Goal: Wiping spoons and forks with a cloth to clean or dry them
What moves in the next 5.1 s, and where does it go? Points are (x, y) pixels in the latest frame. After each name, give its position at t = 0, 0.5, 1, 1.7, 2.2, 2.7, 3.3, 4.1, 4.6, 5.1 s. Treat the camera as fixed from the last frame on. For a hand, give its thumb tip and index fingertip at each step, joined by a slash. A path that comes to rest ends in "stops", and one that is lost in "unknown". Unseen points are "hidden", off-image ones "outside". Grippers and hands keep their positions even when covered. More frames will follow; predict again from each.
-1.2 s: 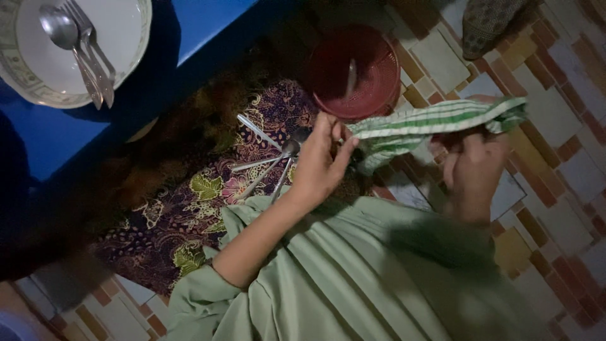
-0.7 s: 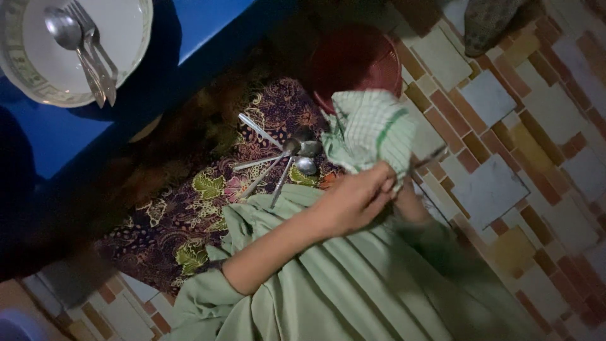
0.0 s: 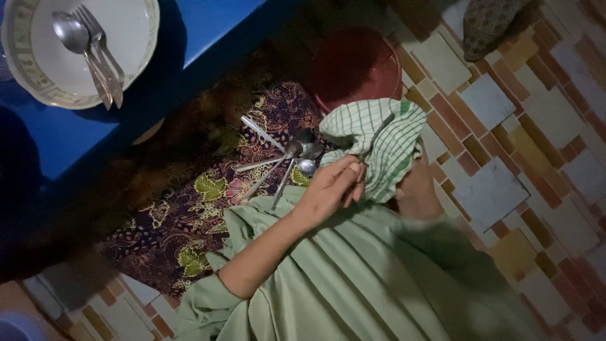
green and white checked cloth: (377, 142) (400, 141) (411, 146) (389, 144) (393, 139) (376, 154) (357, 165) (380, 167) (367, 158) (383, 155)
metal spoon: (373, 142) (386, 161) (399, 179) (390, 151) (395, 134) (399, 117) (338, 161) (331, 156) (353, 164) (376, 173)
left hand: (355, 166)/(356, 184) (364, 177)/(369, 192) (379, 193)/(383, 203) (365, 178)/(369, 186) (366, 189)/(369, 193) (351, 169)/(345, 164) (337, 166)/(346, 165) (332, 164)/(341, 171) (362, 186)/(366, 186) (359, 186)/(366, 187)
right hand: (405, 137)/(395, 123) (440, 136)/(419, 123) (450, 123)/(427, 104) (392, 163)/(405, 143) (421, 128)/(411, 121) (370, 167)/(389, 147) (349, 179)/(344, 183) (383, 170)/(379, 155) (392, 158)/(389, 163) (412, 147)/(404, 148)

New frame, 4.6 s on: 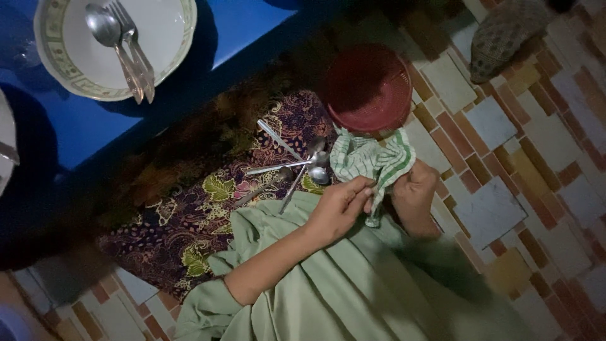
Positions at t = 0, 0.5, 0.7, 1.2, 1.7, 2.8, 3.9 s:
green and white checked cloth: (374, 163) (390, 161) (387, 160) (392, 157) (380, 159) (393, 153) (357, 172)
metal spoon: (361, 169) (383, 179) (381, 174) (381, 173) (380, 172) (412, 141) (312, 160)
left hand: (369, 192)/(373, 191) (366, 191)/(372, 192) (364, 187)/(371, 183) (365, 187)/(368, 187) (362, 186)/(366, 187) (361, 189)/(360, 191) (310, 167)/(323, 170)
right hand: (399, 165)/(396, 169) (419, 155)/(411, 155) (408, 160)/(399, 160) (416, 153)/(414, 147) (393, 161)/(391, 158) (419, 147)/(416, 149) (336, 214)/(338, 207)

